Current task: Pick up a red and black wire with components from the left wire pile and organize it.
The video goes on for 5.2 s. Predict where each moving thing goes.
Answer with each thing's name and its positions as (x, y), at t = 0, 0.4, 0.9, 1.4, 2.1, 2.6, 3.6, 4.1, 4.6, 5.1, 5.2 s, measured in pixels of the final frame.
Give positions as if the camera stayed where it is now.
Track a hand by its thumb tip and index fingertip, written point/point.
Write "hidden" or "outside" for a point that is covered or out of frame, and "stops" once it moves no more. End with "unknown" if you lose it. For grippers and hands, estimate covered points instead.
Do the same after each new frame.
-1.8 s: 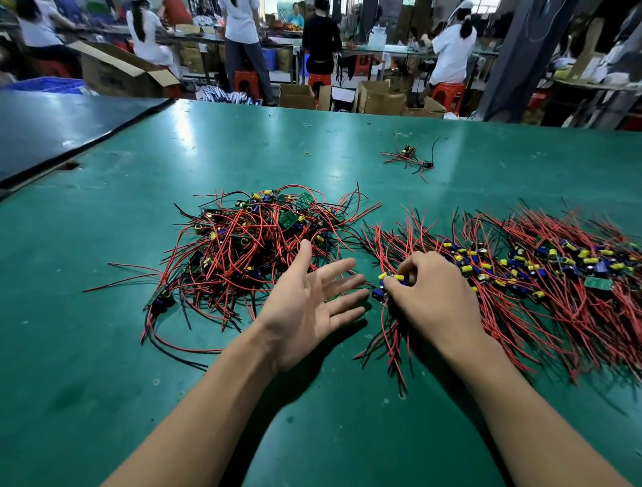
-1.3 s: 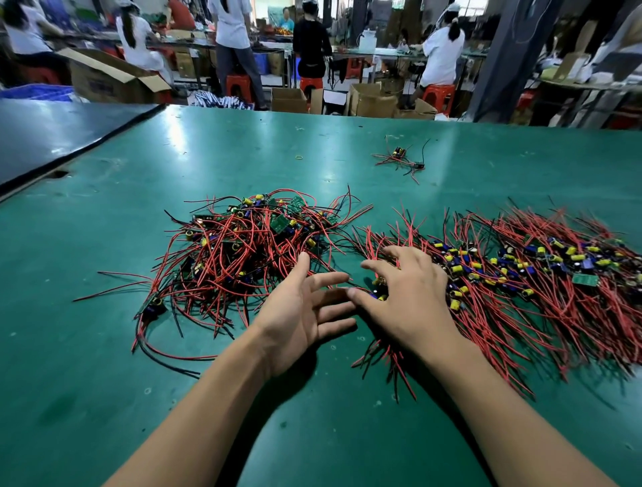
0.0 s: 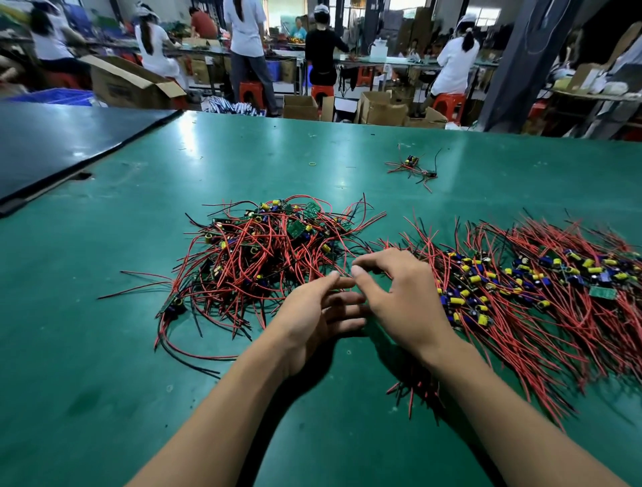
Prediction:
red and black wire with components: (295, 229) (291, 227) (318, 224) (372, 279) (368, 314) (375, 323) (374, 324) (372, 327) (368, 318) (342, 272) (349, 273)
left hand: (336, 273)/(356, 286) (338, 283)/(356, 282) (341, 281)/(354, 287) (346, 260)/(364, 269) (369, 297)/(376, 298) (381, 306)/(388, 311) (380, 312)/(383, 319) (377, 310)/(379, 320) (373, 299)/(376, 305) (323, 253)/(332, 259) (327, 256)/(339, 259)
right hand: (358, 266)/(356, 265) (295, 227)/(298, 232) (305, 230)/(316, 225) (377, 294)/(359, 269) (367, 282)/(371, 280) (378, 262)/(371, 290) (408, 247)/(397, 280) (407, 249)/(395, 265) (425, 237)/(397, 255) (345, 300)/(351, 300) (355, 278)/(356, 306)

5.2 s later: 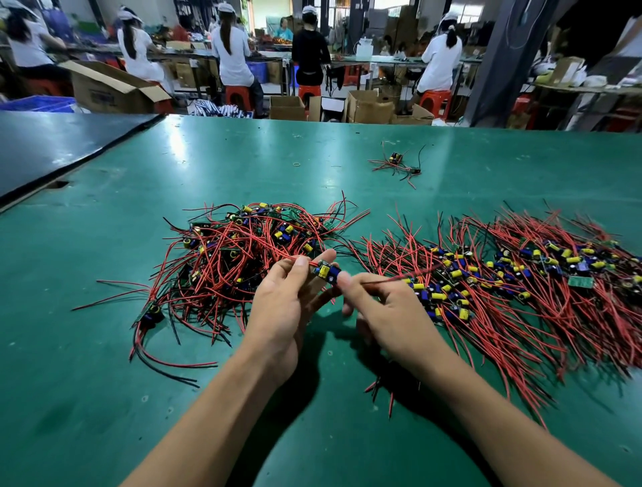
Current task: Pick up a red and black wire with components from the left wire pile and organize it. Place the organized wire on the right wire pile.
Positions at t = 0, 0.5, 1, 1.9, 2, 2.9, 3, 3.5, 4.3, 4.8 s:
red and black wire with components: (328, 273) (345, 291) (361, 327) (351, 336) (353, 340) (345, 338) (344, 342) (352, 301) (402, 274) hidden
left hand: (309, 257)/(322, 259) (345, 268)/(358, 291) (367, 316)/(375, 309) (372, 321)/(371, 326) (374, 326)/(372, 329) (370, 321)/(371, 334) (370, 322)/(371, 336) (316, 257)/(355, 283) (309, 253)/(348, 266) (331, 279)/(340, 292)
right hand: (336, 278)/(339, 306) (358, 278)/(365, 309) (363, 265)/(344, 278) (386, 248)/(370, 280) (398, 242)/(377, 278) (402, 243)/(395, 257) (407, 241)/(397, 257) (411, 234)/(390, 254) (384, 271)/(388, 258) (345, 271)/(342, 267)

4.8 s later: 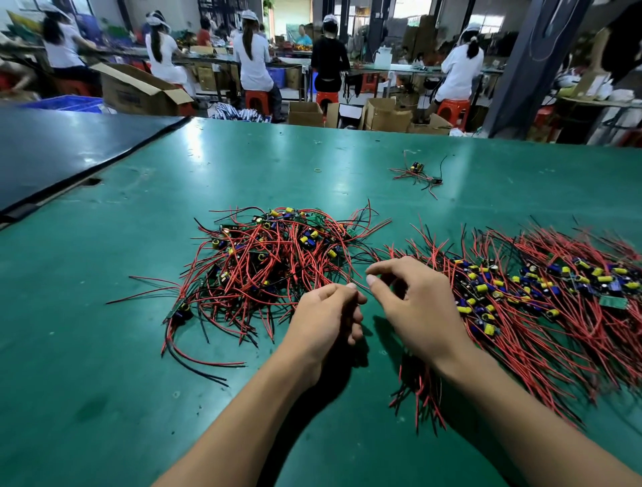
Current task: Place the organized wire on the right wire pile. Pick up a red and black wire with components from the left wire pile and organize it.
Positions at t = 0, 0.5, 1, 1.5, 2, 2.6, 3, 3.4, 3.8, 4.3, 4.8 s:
red and black wire with components: (315, 220) (315, 220) (342, 222) (387, 276) (365, 316) (379, 339) (371, 333) (380, 338) (377, 342) (374, 340) (371, 340)
left hand: (356, 285)/(365, 299) (351, 281)/(360, 298) (349, 282)/(357, 296) (363, 279)/(375, 285) (367, 284)/(379, 306) (388, 327)/(395, 327) (377, 308)/(386, 324) (390, 317)/(399, 329) (393, 322)/(398, 335) (384, 319)/(388, 329) (388, 315)/(389, 329)
right hand: (370, 278)/(367, 274) (323, 227)/(309, 208) (332, 225)/(337, 220) (388, 265)/(366, 270) (364, 285)/(352, 278) (397, 260)/(381, 298) (369, 286)/(353, 302) (399, 262)/(387, 290) (396, 263)/(396, 313) (388, 277)/(379, 303) (379, 286)/(383, 315)

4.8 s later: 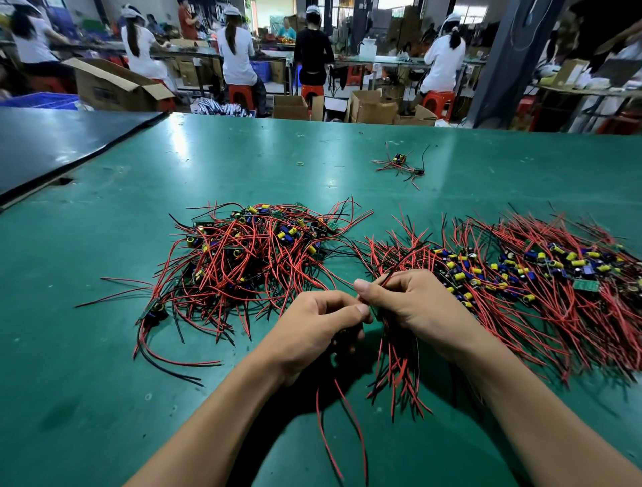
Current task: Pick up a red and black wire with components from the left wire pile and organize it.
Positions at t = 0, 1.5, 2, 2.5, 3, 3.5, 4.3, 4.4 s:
red and black wire with components: (347, 334) (348, 342) (339, 347) (340, 320) (327, 276) (331, 264) (357, 305) (357, 306)
left hand: (366, 309)/(368, 322) (371, 316)/(371, 331) (374, 325)/(376, 339) (351, 291)/(358, 300) (323, 261)/(335, 252) (328, 261)/(336, 248) (358, 287)/(358, 291) (359, 288)/(356, 288)
right hand: (357, 280)/(362, 309) (391, 253)/(387, 271) (409, 240)/(393, 275) (396, 244)/(376, 267) (339, 316)/(345, 294) (351, 273)/(342, 281) (374, 267)/(368, 270) (374, 274)/(369, 268)

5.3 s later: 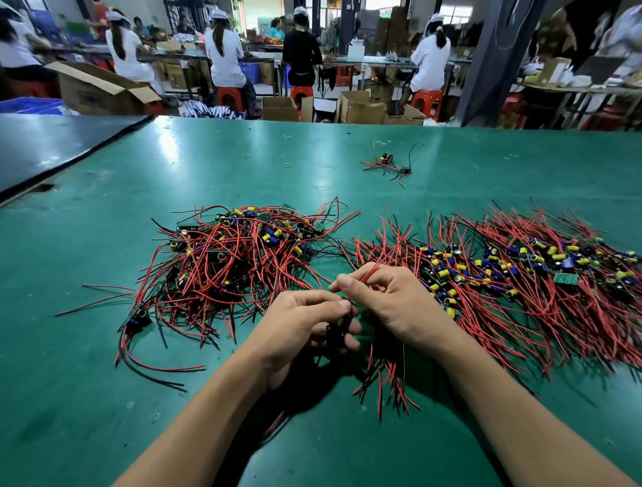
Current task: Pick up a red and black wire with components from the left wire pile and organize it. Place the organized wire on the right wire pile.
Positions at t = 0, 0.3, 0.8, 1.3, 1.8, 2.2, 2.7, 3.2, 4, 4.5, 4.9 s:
red and black wire with components: (338, 328) (345, 335) (344, 336) (345, 338) (342, 333) (332, 293) (357, 279) (376, 282) hidden hidden hidden
red and black wire with components: hidden hidden hidden hidden hidden hidden hidden hidden (305, 236) (339, 164) (366, 147)
left hand: (350, 309)/(359, 314) (358, 316)/(365, 323) (355, 309)/(359, 318) (360, 315)/(356, 321) (358, 308)/(358, 316) (299, 253)/(337, 271) (299, 250)/(344, 264) (328, 287)/(337, 297) (331, 290)/(333, 301) (332, 291)/(333, 280) (329, 289)/(326, 272)
right hand: (342, 278)/(335, 290) (376, 248)/(370, 261) (360, 249)/(337, 282) (401, 231)/(362, 259) (405, 227)/(363, 240) (392, 229)/(362, 248) (347, 278)/(351, 263) (346, 269)/(348, 268) (301, 247)/(298, 234) (336, 168)/(335, 160) (364, 149)/(361, 149)

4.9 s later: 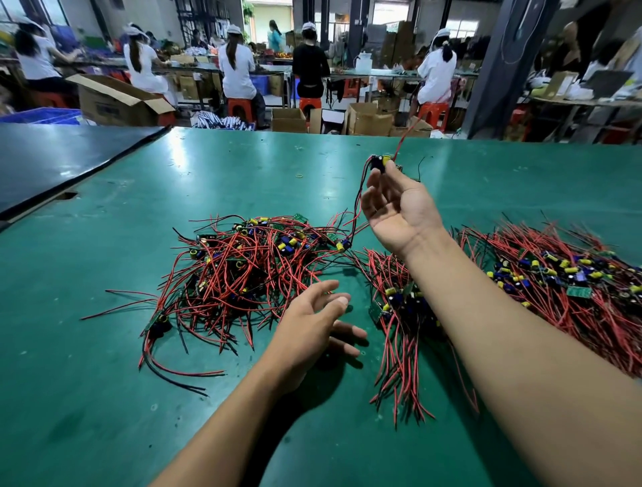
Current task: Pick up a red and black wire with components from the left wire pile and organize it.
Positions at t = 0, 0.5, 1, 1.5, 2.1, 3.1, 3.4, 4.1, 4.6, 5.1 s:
red and black wire with components: (380, 163) (385, 138) (336, 294) (346, 308) (359, 305) (350, 327) (349, 331) (351, 336) (349, 339) (343, 304)
left hand: (343, 299)/(340, 282) (341, 298)/(350, 299) (337, 310)/(355, 299) (348, 292)/(344, 305) (361, 312)/(361, 301) (359, 307)/(361, 322) (361, 311)/(364, 324) (366, 311)/(367, 322) (367, 316)/(370, 327) (337, 282)/(340, 287)
right hand: (379, 164)/(375, 165) (377, 155)/(363, 159) (341, 289)/(343, 283) (347, 301)/(348, 289) (360, 281)/(374, 284) (368, 254)/(340, 285) (393, 247)/(358, 266) (390, 247)/(373, 271) (415, 246)/(396, 258) (358, 278)/(350, 282)

